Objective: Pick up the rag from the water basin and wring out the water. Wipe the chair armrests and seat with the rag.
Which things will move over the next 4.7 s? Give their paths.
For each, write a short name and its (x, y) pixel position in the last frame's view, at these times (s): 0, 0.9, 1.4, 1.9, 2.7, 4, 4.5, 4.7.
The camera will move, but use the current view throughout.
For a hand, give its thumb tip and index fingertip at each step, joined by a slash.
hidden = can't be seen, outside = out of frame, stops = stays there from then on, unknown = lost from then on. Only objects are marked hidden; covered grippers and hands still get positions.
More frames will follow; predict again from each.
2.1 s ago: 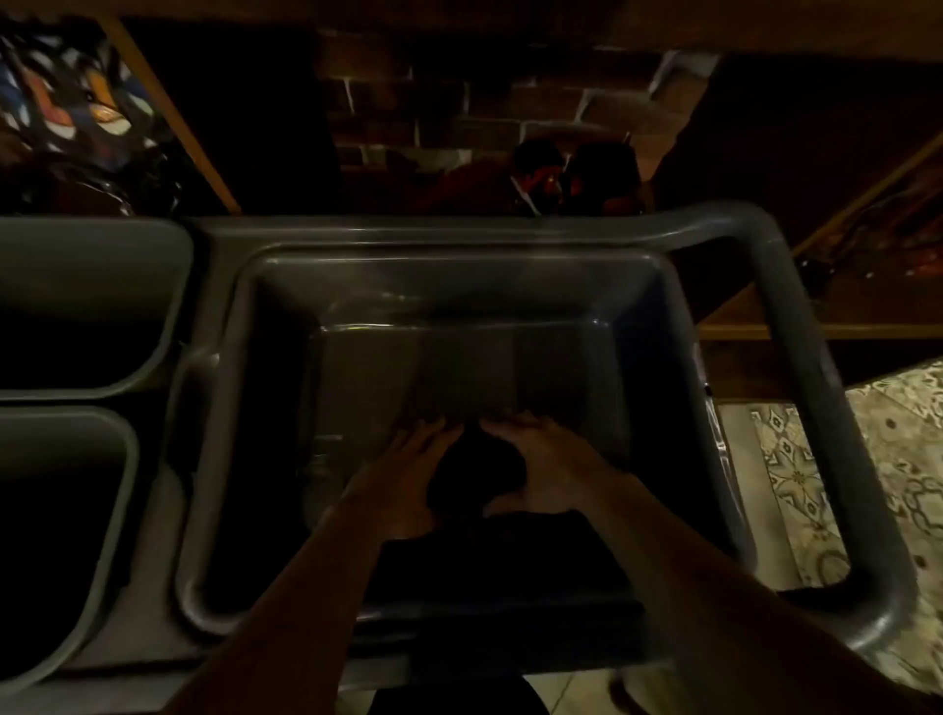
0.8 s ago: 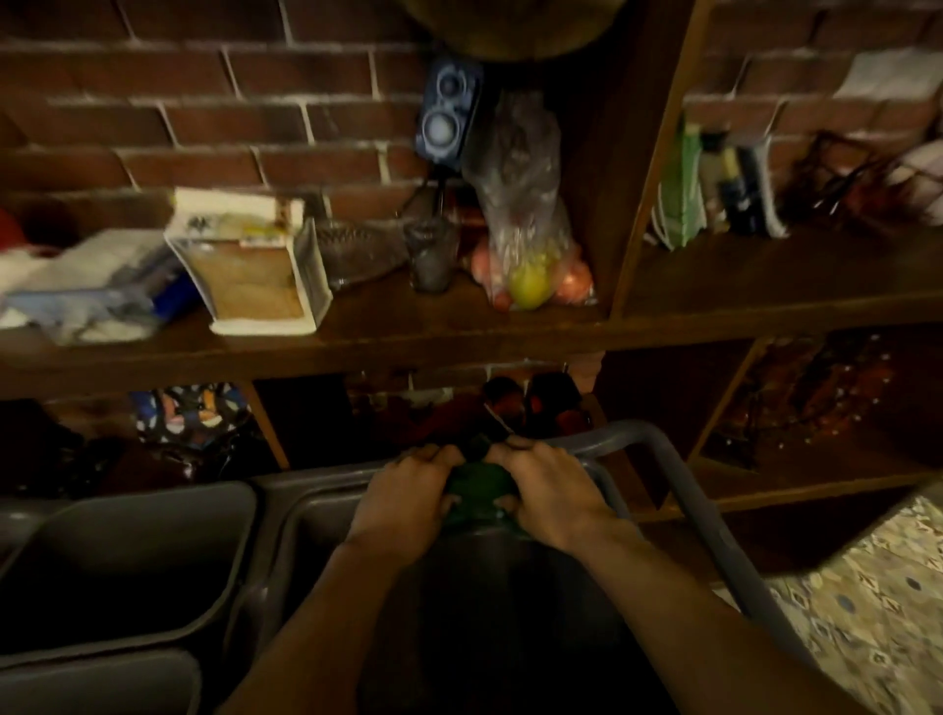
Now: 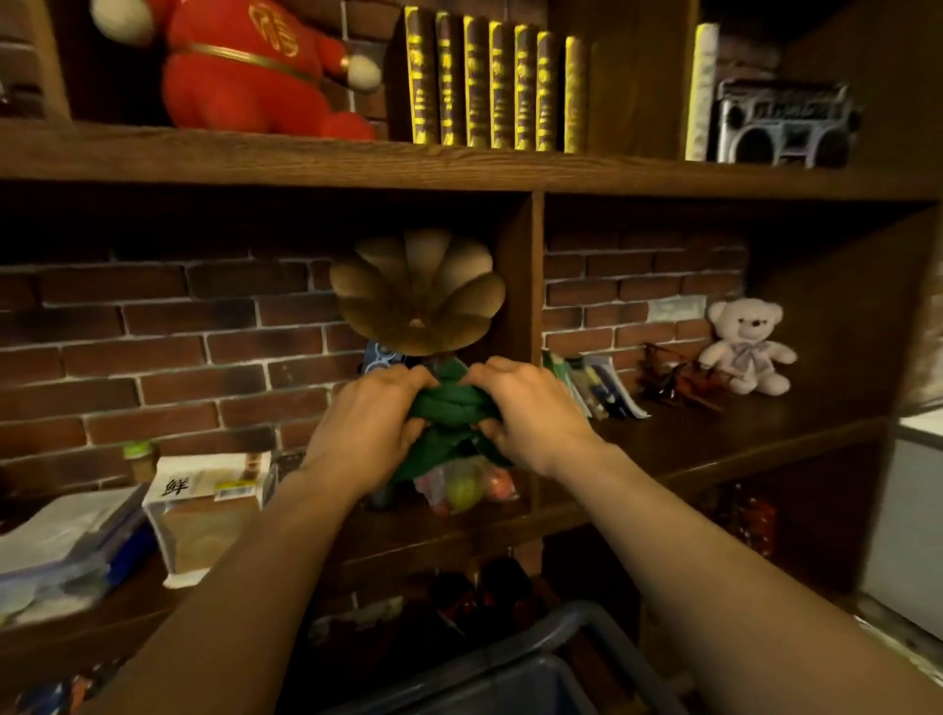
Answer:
green cloth rag: (448, 419) outside outside outside outside outside outside outside
left hand: (426, 421)/(437, 381) outside outside outside outside outside outside outside
right hand: (480, 424)/(461, 386) outside outside outside outside outside outside outside

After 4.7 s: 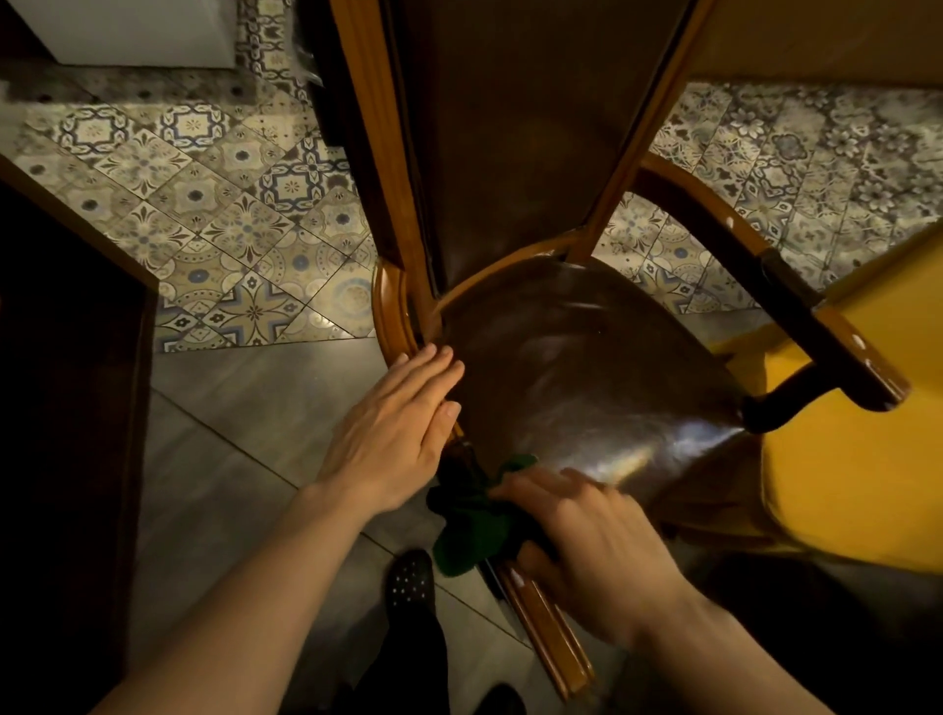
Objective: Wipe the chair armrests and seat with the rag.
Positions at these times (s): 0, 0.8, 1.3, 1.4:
green cloth rag: (474, 519) (534, 594) (565, 674) (576, 693)
left hand: (452, 397)/(459, 359) (518, 515)/(521, 462) (526, 526)/(523, 469) (530, 538)/(528, 481)
right hand: (513, 540)/(478, 491) (558, 664)/(523, 583) outside/(566, 679) outside/(573, 692)

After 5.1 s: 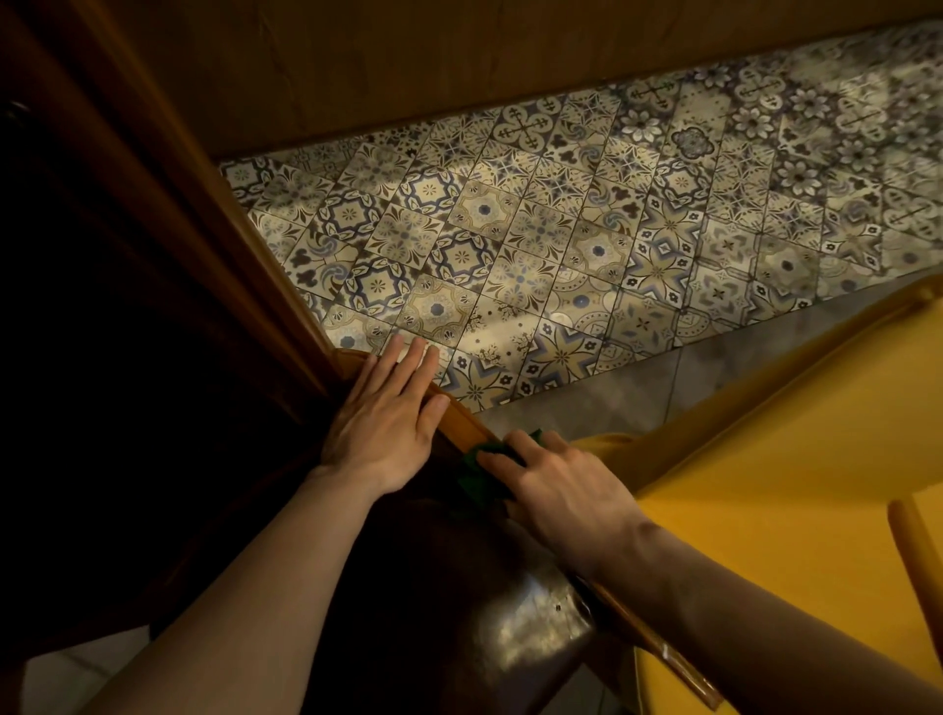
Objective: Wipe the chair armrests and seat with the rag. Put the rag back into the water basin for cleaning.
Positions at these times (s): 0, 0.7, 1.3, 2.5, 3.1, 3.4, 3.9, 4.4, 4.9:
green cloth rag: (491, 469) (612, 585) (672, 658) hidden hidden hidden hidden hidden hidden
left hand: (441, 392)/(432, 339) (604, 552)/(601, 486) (601, 555)/(604, 488) unknown
right hand: (498, 489)/(476, 440) (620, 645)/(604, 566) (699, 700)/(670, 618) unknown

